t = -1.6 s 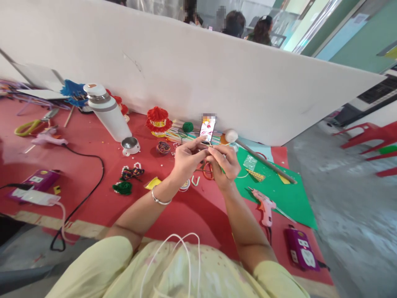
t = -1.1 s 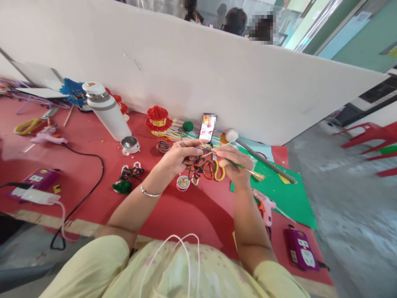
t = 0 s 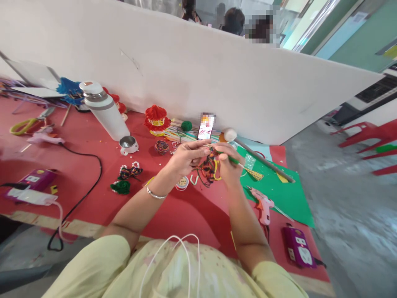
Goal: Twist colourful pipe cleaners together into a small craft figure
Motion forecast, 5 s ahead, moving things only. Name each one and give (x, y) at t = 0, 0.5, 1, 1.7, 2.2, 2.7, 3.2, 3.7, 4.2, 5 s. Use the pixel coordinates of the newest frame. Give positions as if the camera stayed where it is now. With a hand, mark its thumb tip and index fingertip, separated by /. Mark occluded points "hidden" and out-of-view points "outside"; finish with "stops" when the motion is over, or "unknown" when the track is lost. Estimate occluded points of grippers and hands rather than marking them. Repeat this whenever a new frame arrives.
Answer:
green-handled crochet hook: (231, 159) (238, 157) (235, 158) (231, 159) (224, 159) (233, 159) (238, 161) (229, 153) (228, 155) (239, 164)
multicoloured braided craft piece: (207, 164) (198, 164) (206, 161) (213, 162) (207, 159) (198, 161) (193, 165) (208, 158) (204, 158) (193, 168)
left hand: (212, 153)/(211, 144) (209, 157)/(212, 151) (207, 149)/(206, 141) (209, 153)/(210, 146) (207, 148)/(206, 137) (201, 153)/(206, 146) (198, 157)/(206, 153) (207, 152)/(208, 148) (211, 148)/(208, 137) (205, 156)/(209, 149)
right hand: (218, 156)/(213, 151) (226, 156)/(219, 157) (206, 160)/(203, 153) (218, 155)/(213, 149) (209, 155)/(207, 148) (217, 157)/(214, 152) (222, 160)/(217, 157) (225, 147)/(215, 146) (218, 149)/(213, 146) (220, 164)/(217, 158)

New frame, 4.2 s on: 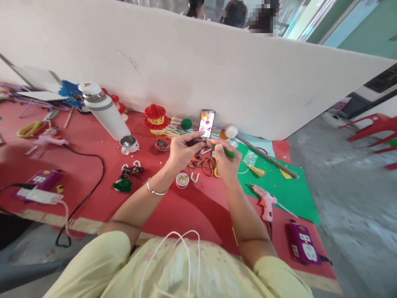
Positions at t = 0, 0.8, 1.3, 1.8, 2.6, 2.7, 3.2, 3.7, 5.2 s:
green-handled crochet hook: (226, 151) (237, 159) (240, 155) (237, 151) (226, 131) (227, 132) (227, 133) (229, 134) (231, 137)
multicoloured braided craft piece: (202, 155) (191, 165) (193, 166) (208, 158) (208, 150) stops
left hand: (209, 145)/(206, 134) (202, 153)/(207, 146) (207, 155)/(210, 147) (215, 150)/(214, 138) (211, 135)/(207, 138) (211, 135)/(207, 139) (210, 136)/(207, 140) (211, 138)/(206, 141) (215, 140)/(209, 143)
right hand: (215, 146)/(211, 142) (217, 161)/(215, 154) (227, 157)/(220, 153) (231, 149)/(224, 143) (212, 141)/(209, 141) (210, 143)/(208, 142) (212, 141)/(209, 143) (214, 143)/(211, 146) (213, 144)/(212, 147)

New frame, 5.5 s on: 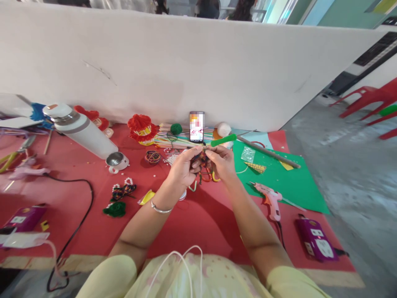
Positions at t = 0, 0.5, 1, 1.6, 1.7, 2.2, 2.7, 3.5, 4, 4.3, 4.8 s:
green-handled crochet hook: (223, 141) (222, 139) (233, 158) (221, 169) (222, 168) (229, 159) (236, 162) (224, 179) (233, 162) (224, 169) (219, 175)
multicoloured braided craft piece: (201, 161) (200, 162) (201, 167) (201, 163) (202, 165) (190, 178) (185, 179) (202, 170) (185, 180) (200, 169) (199, 164)
left hand: (205, 148)/(200, 151) (205, 148)/(201, 152) (209, 153)/(207, 154) (204, 155)/(200, 142) (204, 155)/(200, 143) (201, 165)/(202, 158) (199, 164)/(201, 157) (202, 157)/(201, 149) (197, 167)/(201, 159) (203, 159)/(202, 151) (206, 153)/(199, 143)
right hand: (204, 151)/(205, 155) (202, 151)/(205, 155) (215, 150)/(211, 156) (206, 159)/(202, 151) (207, 161)/(203, 152) (227, 158)/(212, 157) (217, 162)/(210, 165) (200, 170)/(198, 161) (220, 164)/(207, 166) (206, 168)/(200, 156) (203, 162)/(202, 153)

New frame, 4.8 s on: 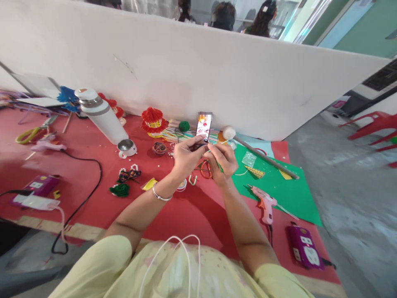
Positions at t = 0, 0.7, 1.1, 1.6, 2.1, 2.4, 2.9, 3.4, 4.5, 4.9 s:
green-handled crochet hook: (220, 167) (234, 163) (238, 163) (222, 169) (235, 163) (237, 164) (230, 164) (233, 161) (227, 168) (229, 167)
multicoloured braided craft piece: (203, 156) (196, 164) (192, 166) (203, 156) (196, 167) (193, 167) (209, 164) (207, 162) (204, 160) (200, 164)
left hand: (211, 146)/(206, 137) (203, 151)/(204, 147) (201, 157)/(205, 152) (210, 149)/(209, 139) (203, 156)/(208, 148) (201, 159)/(208, 153) (216, 158)/(212, 149) (211, 153)/(210, 145) (205, 149)/(206, 145) (202, 156)/(204, 150)
right hand: (207, 154)/(207, 145) (216, 164)/(212, 153) (221, 164)/(215, 159) (207, 158)/(209, 148) (217, 166)/(214, 153) (220, 168)/(215, 159) (214, 159)/(212, 150) (220, 157)/(214, 150) (207, 160)/(206, 154) (207, 165)/(205, 156)

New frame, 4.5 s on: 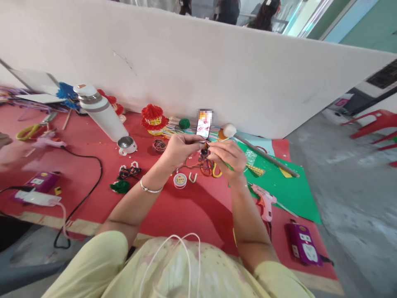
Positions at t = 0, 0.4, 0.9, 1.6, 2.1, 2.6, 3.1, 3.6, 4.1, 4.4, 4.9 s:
green-handled crochet hook: (228, 166) (230, 164) (231, 153) (228, 158) (219, 163) (233, 157) (238, 158) (239, 158) (240, 160) (228, 153) (234, 153)
multicoloured braided craft piece: (204, 157) (200, 161) (196, 164) (201, 157) (203, 154) (198, 156) (194, 162) (194, 165) (191, 167) (204, 158) (206, 158)
left hand: (206, 146)/(207, 142) (203, 153)/(205, 147) (203, 153)/(206, 151) (213, 149)/(210, 139) (210, 141)/(207, 134) (204, 143)/(203, 141) (203, 152)/(204, 150) (202, 159)/(203, 156) (200, 159)/(203, 156) (209, 153)/(211, 142) (210, 145)/(209, 136)
right hand: (208, 157)/(207, 151) (208, 162)/(206, 153) (224, 147)/(212, 153) (213, 153)/(209, 148) (209, 151)/(206, 145) (216, 151)/(216, 145) (220, 154)/(218, 151) (223, 155)/(219, 156) (224, 159)/(221, 157) (221, 148)/(213, 148) (222, 146)/(217, 144)

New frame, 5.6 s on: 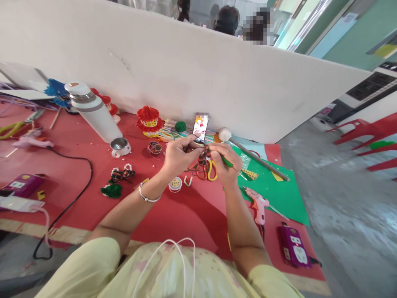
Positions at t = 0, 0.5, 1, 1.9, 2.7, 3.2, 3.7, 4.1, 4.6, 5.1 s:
green-handled crochet hook: (225, 161) (226, 156) (227, 156) hidden (225, 159) (217, 171) (229, 165) (225, 159) (230, 165) (236, 165)
multicoloured braided craft piece: (203, 158) (202, 160) (199, 163) (201, 156) (196, 165) (200, 161) (191, 163) (197, 165) (204, 164) (190, 168)
left hand: (204, 151)/(203, 136) (205, 152)/(205, 140) (206, 155)/(205, 144) (201, 148)/(200, 141) (203, 153)/(206, 146) (207, 146)/(205, 139) (199, 151)/(200, 143) (204, 154)/(208, 141) (202, 152)/(205, 142) (197, 160)/(204, 154)
right hand: (210, 154)/(207, 149) (221, 151)/(216, 148) (220, 151)/(215, 152) (204, 159)/(200, 152) (213, 156)/(208, 152) (204, 157)/(205, 150) (211, 164)/(209, 156) (216, 157)/(209, 153) (210, 162)/(209, 153) (219, 167)/(214, 162)

